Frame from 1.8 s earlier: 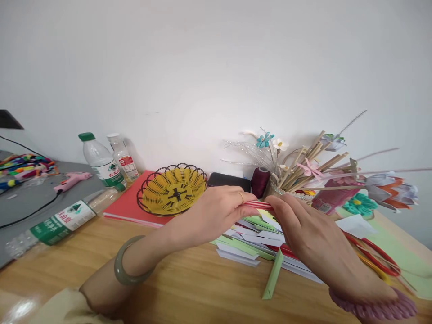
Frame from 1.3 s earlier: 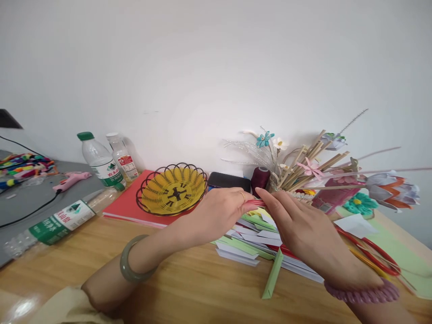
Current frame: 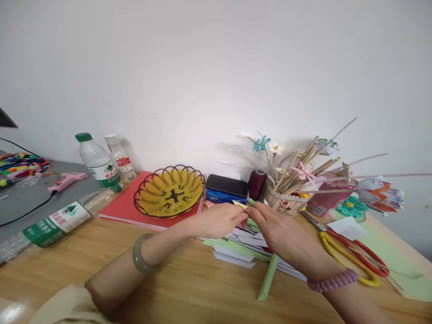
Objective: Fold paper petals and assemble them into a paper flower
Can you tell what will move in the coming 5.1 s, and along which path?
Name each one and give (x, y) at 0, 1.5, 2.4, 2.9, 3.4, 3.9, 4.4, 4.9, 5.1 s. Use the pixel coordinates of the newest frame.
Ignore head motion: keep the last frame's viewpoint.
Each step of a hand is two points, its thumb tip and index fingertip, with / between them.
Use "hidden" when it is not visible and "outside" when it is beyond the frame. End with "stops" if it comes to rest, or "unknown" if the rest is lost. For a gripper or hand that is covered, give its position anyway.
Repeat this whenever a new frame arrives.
stack of red and white folded paper petals: hidden (263, 204) (260, 206) (252, 206) (256, 206) (255, 203) (241, 204) (230, 192) (228, 191)
left hand: (248, 214)/(243, 229) (259, 213)/(257, 224) (259, 213)/(254, 228) (259, 204)/(262, 212) (258, 210)/(259, 224) (257, 210)/(257, 222) (246, 204)/(246, 217) (236, 192)/(235, 204) (235, 190)/(234, 201)
right hand: (267, 221)/(248, 217) (267, 201)/(259, 193) (269, 197)/(255, 195) (265, 194)/(255, 191) (261, 197)/(255, 199) (264, 196)/(250, 196) (261, 195)/(257, 201) (254, 184)/(257, 175) (250, 181)/(258, 173)

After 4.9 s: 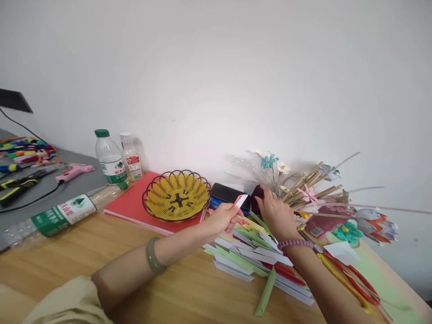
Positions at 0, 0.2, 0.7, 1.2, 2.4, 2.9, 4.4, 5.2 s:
stack of red and white folded paper petals: (237, 204) (235, 203) (254, 212) (259, 270) (223, 297) (223, 299) (224, 301) (226, 303)
left hand: (243, 205)/(241, 216) (242, 203)/(240, 214) (255, 215)/(255, 227) (256, 278)/(255, 263) (213, 298)/(220, 287) (210, 301)/(214, 280) (211, 299)/(211, 280) (212, 294)/(217, 284)
right hand: (258, 198)/(261, 190) (255, 195)/(262, 188) (260, 204)/(251, 206) (279, 286)/(269, 271) (259, 323)/(238, 297) outside/(237, 295) outside/(244, 295) outside/(242, 298)

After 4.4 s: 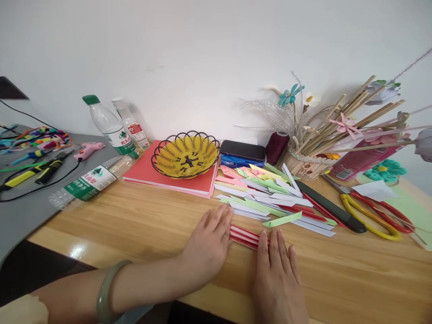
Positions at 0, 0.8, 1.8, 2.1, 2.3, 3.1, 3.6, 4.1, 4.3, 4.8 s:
left hand: (232, 237)/(231, 224) (232, 232)/(236, 225) (234, 233)/(240, 214) (235, 234)/(241, 226) (237, 235)/(242, 232) (236, 235)/(242, 240) (236, 235)/(247, 232) (238, 237)/(244, 239) (236, 234)/(242, 230) (231, 236)/(234, 220)
right hand: (268, 262)/(264, 232) (270, 263)/(262, 235) (279, 260)/(262, 232) (280, 261)/(262, 235) (278, 264)/(262, 234) (286, 268)/(260, 235) (281, 264)/(256, 234) (276, 263)/(258, 235) (276, 263)/(257, 234) (275, 268)/(259, 234)

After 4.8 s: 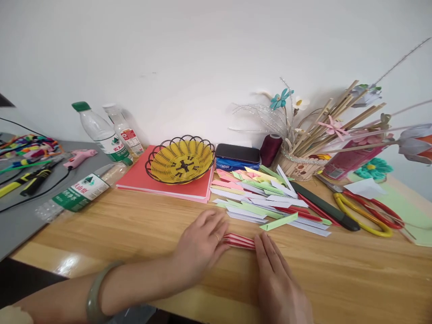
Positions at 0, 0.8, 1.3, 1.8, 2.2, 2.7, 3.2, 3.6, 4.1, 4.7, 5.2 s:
stack of red and white folded paper petals: (240, 241) (239, 242) (242, 242) (255, 221) (276, 174) (283, 158) (281, 161) (286, 154) (276, 158) (270, 155) (271, 146)
left hand: (228, 242)/(231, 225) (227, 257)/(230, 224) (243, 244)/(247, 241) (249, 222)/(252, 220) (263, 184)/(257, 179) (270, 171)/(261, 170) (283, 173)/(282, 166) (284, 162)/(281, 157) (277, 157)/(277, 165) (276, 148)/(277, 155) (264, 152)/(269, 149)
right hand: (275, 272)/(257, 237) (273, 270)/(256, 239) (274, 269)/(255, 239) (287, 228)/(263, 216) (299, 173)/(282, 148) (287, 157)/(274, 159) (283, 160)/(274, 162) (283, 153)/(275, 157) (276, 150)/(265, 152) (285, 141)/(272, 155) (269, 154)/(267, 155)

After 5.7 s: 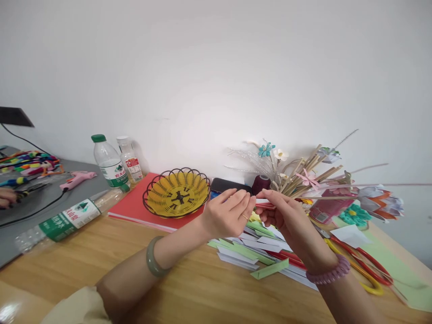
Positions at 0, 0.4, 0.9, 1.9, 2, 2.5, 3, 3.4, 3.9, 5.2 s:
stack of red and white folded paper petals: (261, 203) (257, 201) (257, 198) (249, 200) (249, 198) (246, 201) (248, 198) (246, 204) (246, 208) (250, 201)
left hand: (251, 212)/(262, 207) (252, 209)/(262, 204) (258, 205)/(251, 201) (255, 205)/(253, 202) (255, 206)/(253, 196) (250, 194)/(266, 196) (244, 176)/(261, 192) (246, 202)/(242, 200) (242, 209)/(237, 212) (250, 203)/(249, 212)
right hand: (261, 190)/(256, 199) (257, 200)/(256, 203) (264, 203)/(263, 201) (259, 210)/(248, 201) (259, 208)/(250, 202) (249, 209)/(248, 227) (251, 205)/(244, 218) (246, 206)/(242, 211) (249, 210)/(246, 215) (258, 220)/(250, 214)

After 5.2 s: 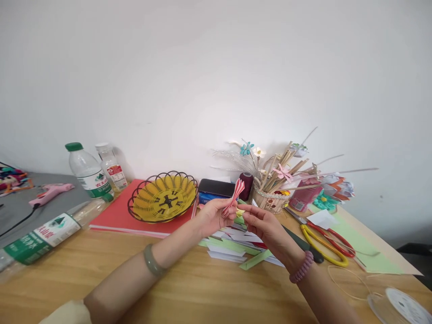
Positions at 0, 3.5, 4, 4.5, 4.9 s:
stack of red and white folded paper petals: (234, 197) (250, 214) (243, 214) (242, 201) (241, 205)
white spool of string: (401, 309) (401, 309) (330, 319) (326, 314) (325, 314)
left hand: (234, 198)/(234, 207) (251, 215)/(248, 228) (249, 208)/(237, 220) (244, 206)/(241, 216) (242, 208)/(241, 216)

